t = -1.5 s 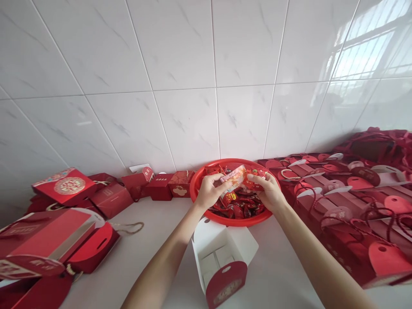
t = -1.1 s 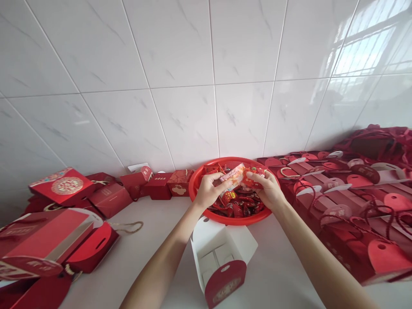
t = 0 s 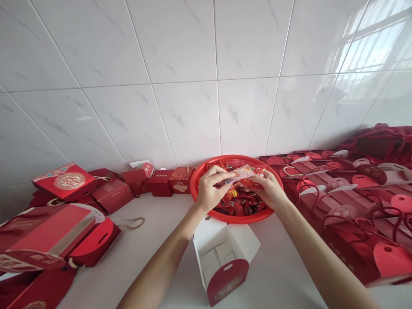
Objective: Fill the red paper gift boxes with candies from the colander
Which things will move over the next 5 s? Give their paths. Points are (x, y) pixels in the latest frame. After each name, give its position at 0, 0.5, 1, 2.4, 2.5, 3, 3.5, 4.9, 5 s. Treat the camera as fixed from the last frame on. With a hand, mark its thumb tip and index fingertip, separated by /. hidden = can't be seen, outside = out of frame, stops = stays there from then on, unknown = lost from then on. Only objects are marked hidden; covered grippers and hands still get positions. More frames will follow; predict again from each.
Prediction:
orange and white snack packet: (239, 174) (235, 169) (223, 172) (231, 189) (232, 185) (234, 184) (219, 195) hidden hidden
handful of red wrapped candies: (255, 179) (252, 177) (250, 178) (254, 191) (254, 190) (264, 176) (276, 171) (270, 172) (267, 174)
left hand: (234, 179)/(237, 176) (236, 180)/(231, 167) (224, 164)/(221, 179) (220, 188)/(222, 186) (219, 183)/(219, 182) (228, 179)/(225, 180) (219, 192)/(229, 189) unknown
right hand: (246, 175)/(248, 173) (245, 175)/(244, 174) (240, 182)/(237, 178) (248, 197)/(244, 196) (246, 194)/(242, 193) (246, 186)/(247, 180) (256, 175)/(257, 170) (255, 175)/(258, 174) (254, 176)/(255, 176)

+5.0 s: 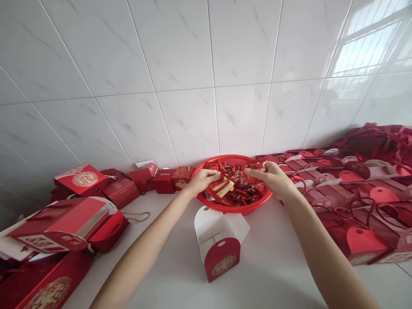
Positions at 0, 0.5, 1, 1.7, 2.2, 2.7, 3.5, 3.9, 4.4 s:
red gift box with gold emblem: (220, 245) (220, 245) (220, 245) (220, 245) (220, 245) (219, 252) (228, 263) stops
handful of red wrapped candies: (256, 169) (257, 168) (266, 161) (258, 170) (261, 168) (223, 204) (224, 259) stops
left hand: (225, 175)/(224, 179) (232, 191)/(242, 195) (246, 192)/(242, 190) (246, 176)/(240, 166) (234, 193)/(234, 176) (204, 230)/(208, 219) (214, 244)/(227, 228) stops
right hand: (243, 171)/(245, 171) (244, 169)/(253, 172) (252, 164)/(257, 166) (246, 173)/(249, 175) (247, 171)/(247, 173) (208, 218)/(215, 214) (246, 183)/(244, 186) (251, 196)/(245, 188) (249, 197)/(241, 179)

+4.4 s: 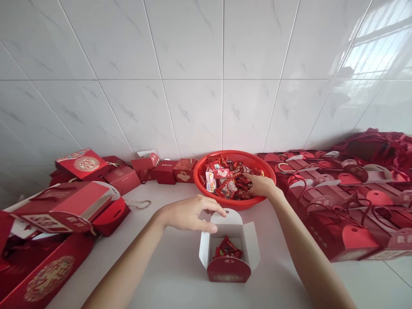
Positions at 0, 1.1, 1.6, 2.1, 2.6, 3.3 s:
red gift box with gold emblem: (229, 252) (228, 246) (223, 240) (222, 240) (225, 251) (234, 258)
small red candy packet: (246, 182) (245, 178) (225, 240) hidden hidden hidden
left hand: (217, 233)/(227, 220) (212, 233)/(225, 217) (210, 230)/(223, 209) (217, 219)/(220, 207) (235, 218)/(217, 223) (241, 239)/(233, 246)
right hand: (249, 192)/(242, 174) (247, 174)/(248, 169) (238, 219)/(235, 213) (225, 287)/(220, 269) (238, 247)/(235, 244) (228, 264)/(231, 237)

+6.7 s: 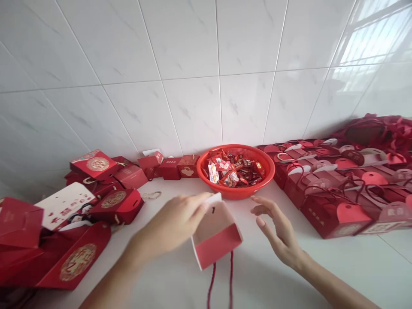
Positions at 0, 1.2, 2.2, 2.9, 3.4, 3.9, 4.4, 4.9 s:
bunch of red printed snack packets: hidden hidden (234, 161) (254, 159) (255, 159) (253, 159) (259, 157) (258, 158)
left hand: (217, 205)/(224, 205) (212, 231)/(218, 197) (236, 168)/(234, 161) (237, 182)/(247, 180) (238, 158)/(230, 163) (238, 161)/(245, 156) (234, 172)/(236, 177) (233, 182)/(236, 183)
right hand: (259, 220)/(253, 201) (244, 222)/(238, 210) (236, 159)/(235, 163) (259, 151)/(260, 152) (256, 155)/(260, 153) (246, 155)/(250, 153) (253, 153)/(258, 152) (253, 154)/(259, 153)

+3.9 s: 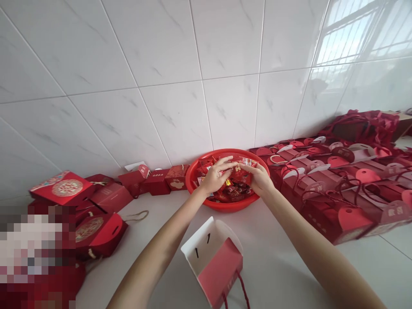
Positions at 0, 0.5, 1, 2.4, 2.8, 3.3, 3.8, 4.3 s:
pinkish-red gift box with cord handles: (215, 264) (215, 264) (215, 264) (216, 255) (209, 241) (210, 246) (211, 251) (211, 252)
bunch of red printed snack packets: (246, 167) (251, 165) (251, 165) (214, 200) (211, 201) (207, 207) (198, 225) (203, 235)
left hand: (230, 170)/(237, 163) (228, 180)/(230, 186) (227, 191)/(230, 192) (192, 230)/(201, 224) (197, 222)/(205, 212) (205, 270)/(205, 219) (207, 276)/(206, 215) (199, 272)/(205, 210)
right hand: (238, 163)/(242, 160) (245, 161)/(250, 159) (245, 162)/(252, 160) (208, 213)/(209, 192) (205, 211)/(203, 191) (200, 217)/(199, 198) (199, 212)/(206, 211) (204, 223)/(199, 219)

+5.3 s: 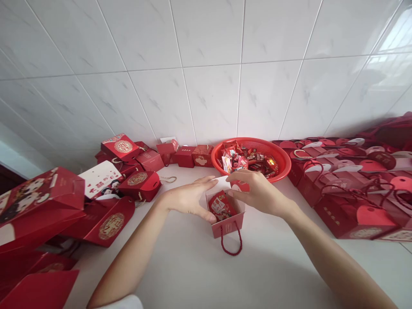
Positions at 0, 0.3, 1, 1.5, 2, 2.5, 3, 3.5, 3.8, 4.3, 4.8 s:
pinkish-red gift box with cord handles: (226, 213) (226, 212) (227, 212) (232, 213) (231, 213) (230, 214) (223, 217) (220, 219) (222, 220) (232, 205) (235, 220)
left hand: (214, 221)/(219, 181) (218, 217)/(225, 193) (207, 200)/(218, 195) (214, 203)/(232, 200) (226, 219)/(234, 199) (226, 213)/(238, 184) (227, 221)/(224, 201) (226, 221)/(219, 200) (219, 210)/(224, 194) (219, 189)/(229, 175) (238, 217)/(247, 173)

